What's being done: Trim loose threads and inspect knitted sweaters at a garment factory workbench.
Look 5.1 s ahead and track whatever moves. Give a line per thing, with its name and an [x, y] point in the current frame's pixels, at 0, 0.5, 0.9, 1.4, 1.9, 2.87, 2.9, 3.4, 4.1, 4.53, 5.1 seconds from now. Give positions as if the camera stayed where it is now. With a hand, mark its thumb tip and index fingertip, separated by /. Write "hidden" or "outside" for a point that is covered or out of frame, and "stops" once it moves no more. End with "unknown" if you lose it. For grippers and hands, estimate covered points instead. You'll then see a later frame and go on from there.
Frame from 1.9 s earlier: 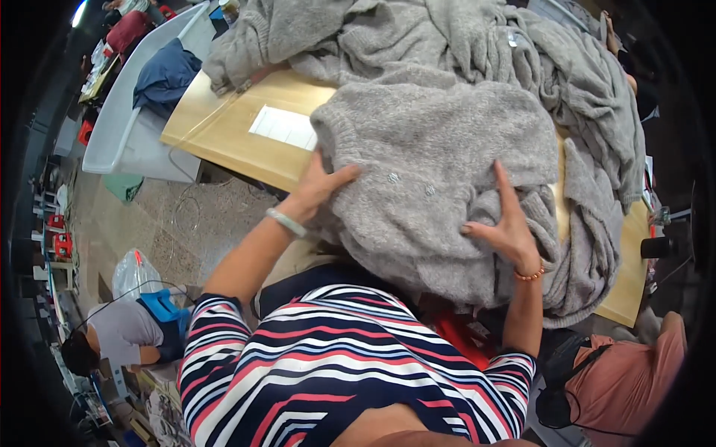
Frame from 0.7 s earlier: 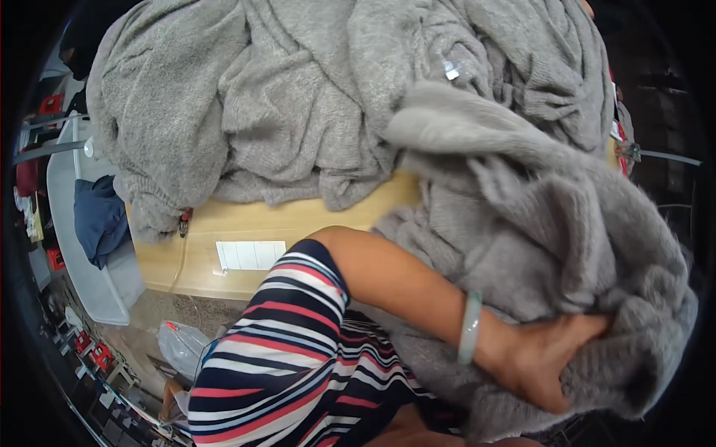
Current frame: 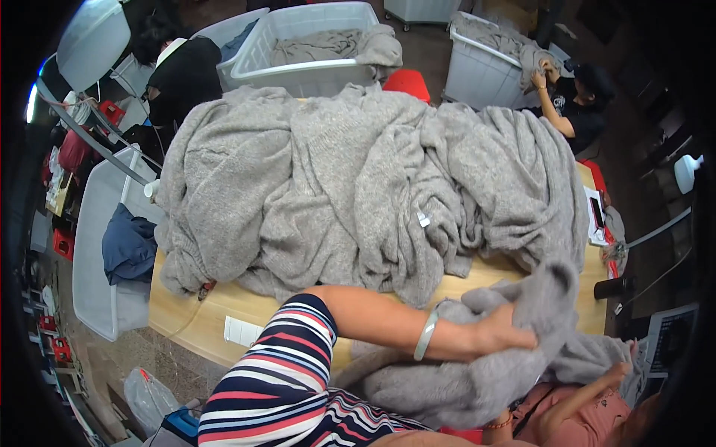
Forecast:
bundle of grey knitted sweaters: [481, 358] [296, 13] [320, 50] stops
red air blow gun with hose: [206, 291] [206, 291] [206, 291] [206, 291] [217, 288] [504, 288] [524, 284] [606, 230] hidden hidden hidden
stack of grey knitted sweaters: [515, 179] [515, 179] [515, 179] [515, 179] [515, 179] [515, 179] [515, 179] [533, 204] [517, 199] [529, 210] [370, 168]
left hand: [535, 342]/[549, 317] outside [212, 246]/[215, 237] [271, 338]/[266, 333] [217, 298]/[208, 292] [406, 335]/[412, 326] [418, 322]/[423, 313] [495, 188]/[469, 191] [502, 201]/[503, 206] [505, 185]/[503, 187] unknown
right hand: [473, 359]/[485, 319] outside [395, 182]/[395, 153] [434, 272]/[428, 254] [395, 312]/[394, 299] [467, 289]/[458, 290] [488, 282]/[478, 283] [596, 225]/[592, 234] [550, 218]/[539, 214] [536, 244]/[521, 231] [431, 169]/[425, 158]

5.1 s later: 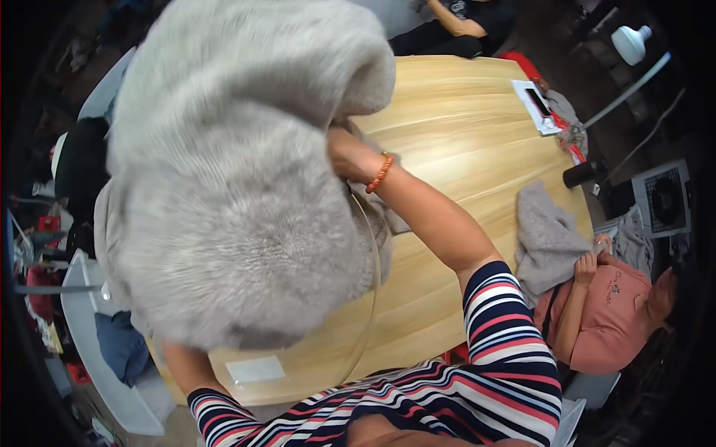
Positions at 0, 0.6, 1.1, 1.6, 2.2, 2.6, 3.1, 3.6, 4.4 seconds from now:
red air blow gun with hose: hidden [398, 216] [480, 234] [479, 225] [416, 208] [439, 231] [459, 240] [499, 235] [516, 269]
stack of grey knitted sweaters: [246, 179] [273, 192] [287, 202] [289, 189] [250, 229] stops
grey knitted cardigan: hidden hidden hidden hidden [266, 169] [250, 105] [327, 155] [346, 163] [359, 164]
right hand: [307, 147]/[300, 137] [378, 214]/[383, 216] [457, 245]/[454, 251] [455, 236]/[451, 239] [393, 231]/[391, 232] [411, 251]/[408, 253] [442, 254]/[444, 264] [484, 244]/[493, 231] [501, 275]/[507, 249]

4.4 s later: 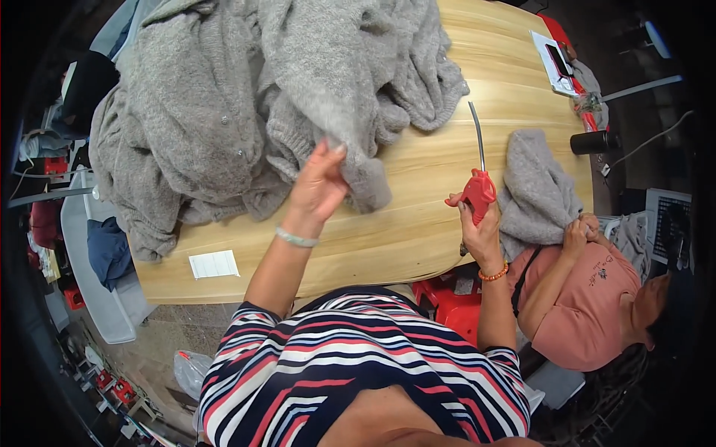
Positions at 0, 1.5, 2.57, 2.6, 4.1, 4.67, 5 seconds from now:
red air blow gun with hose: [479, 196] [433, 213] [432, 240] [432, 242] [462, 184] [456, 177] [391, 171]
grey knitted cardigan: [358, 168] [368, 182] [363, 174] [365, 175] [404, 180] [404, 180] [405, 152]
grey knitted cardigan: [324, 67] [327, 94] [327, 94] [327, 94] [327, 94] [328, 89] [285, 89]
left hand: [332, 149]/[338, 131] [359, 162]/[360, 164] [371, 191]/[370, 187] [373, 190]/[372, 187] [353, 185]/[335, 178] [299, 130]/[287, 106] [202, 72]/[193, 58]
right hand: [463, 202]/[473, 173] [436, 226]/[436, 211] [439, 250]/[442, 237] [439, 252]/[442, 239] [448, 191]/[451, 197] [445, 185]/[444, 186] [381, 193]/[396, 165]

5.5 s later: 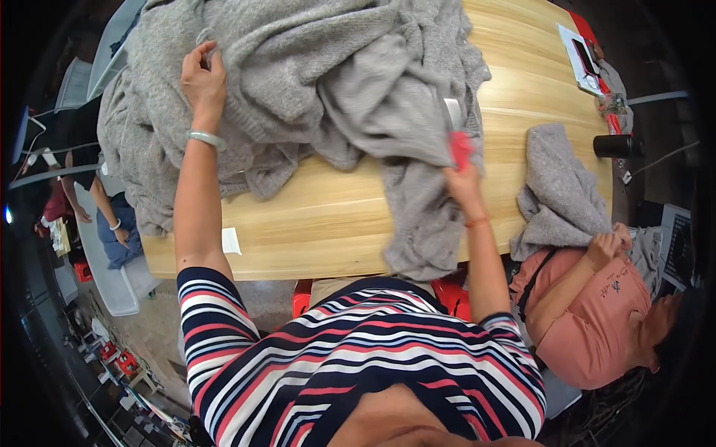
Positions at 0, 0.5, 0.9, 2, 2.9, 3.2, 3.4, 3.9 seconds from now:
red air blow gun with hose: [460, 150] [501, 224] [489, 225] [469, 230] [460, 222] [463, 198] [463, 239] [457, 265]
grey knitted cardigan: [408, 129] [449, 149] [444, 149] [432, 151] [437, 147] [437, 150] [440, 152] [439, 157]
grey knitted cardigan: [291, 61] [336, 57] stops
left hand: [214, 53]/[210, 45] [428, 159]/[427, 152] [400, 147]/[397, 121] [380, 162]/[374, 156] [436, 174]/[440, 143] [437, 176]/[440, 147] [437, 178]/[441, 151] [427, 203]/[434, 185]
right hand: [444, 164]/[446, 166] [484, 238]/[487, 219] [479, 237]/[483, 224] [465, 238]/[470, 233] [459, 231]/[466, 230] [462, 209]/[469, 211] [463, 249]/[471, 248] [458, 276]/[467, 272]

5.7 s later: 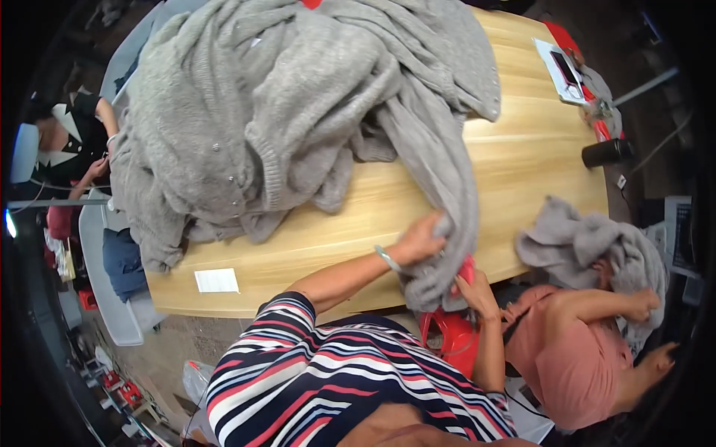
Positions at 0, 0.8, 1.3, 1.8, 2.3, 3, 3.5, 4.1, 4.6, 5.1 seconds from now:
red air blow gun with hose: [465, 272] [513, 243] [404, 193] [355, 198] [355, 169] [334, 148] [344, 196] [340, 209] [347, 212] [414, 154]
grey knitted cardigan: [319, 106] [319, 106] [305, 97] [314, 98] [321, 92] [333, 100] [328, 101] [334, 103] [342, 111] [358, 99]
left hand: [439, 237]/[438, 206] [324, 146]/[283, 128] [277, 135]/[272, 129] [283, 150]/[277, 144] [285, 111]/[284, 106] [293, 95]/[292, 93] [290, 117]/[296, 115] [287, 131]/[293, 126] [297, 146]/[300, 149] [341, 174]/[340, 164]
right hand: [455, 273]/[454, 281] [505, 245]/[505, 243] [402, 206]/[400, 187] [354, 211]/[361, 197] [352, 186]/[360, 173] [337, 158]/[345, 148] [340, 211]/[353, 201] [334, 224]/[346, 212] [332, 225]/[337, 205] [393, 171]/[388, 166]

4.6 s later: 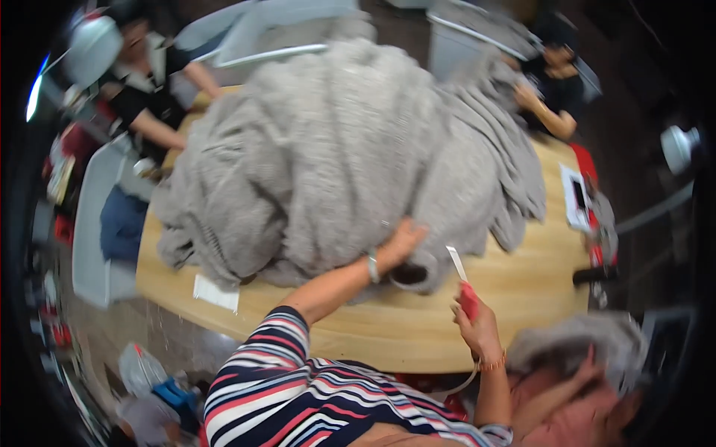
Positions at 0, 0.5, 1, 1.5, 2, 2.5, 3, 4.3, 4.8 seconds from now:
red air blow gun with hose: [468, 301] [504, 269] [564, 354] [498, 361] [436, 319] [475, 291] [482, 284] [457, 360] [449, 364]
grey knitted cardigan: [453, 207] [471, 205] [490, 253] [447, 281] [410, 302] [426, 293] [434, 299] [443, 301] [447, 301]
left hand: [425, 227]/[419, 227] [478, 277]/[471, 266] [482, 255]/[481, 234] [361, 326]/[373, 316] [326, 328]/[325, 307] [187, 273]/[171, 262] [378, 308]/[370, 293] [420, 317]/[423, 312] [406, 334]/[413, 319]
right hand: [453, 306]/[459, 293] [487, 276]/[481, 269] [549, 344]/[537, 320] [480, 363]/[482, 364] [428, 325]/[438, 323] [462, 299]/[467, 287] [471, 290]/[477, 296] [459, 367]/[464, 362] [449, 373]/[452, 366]

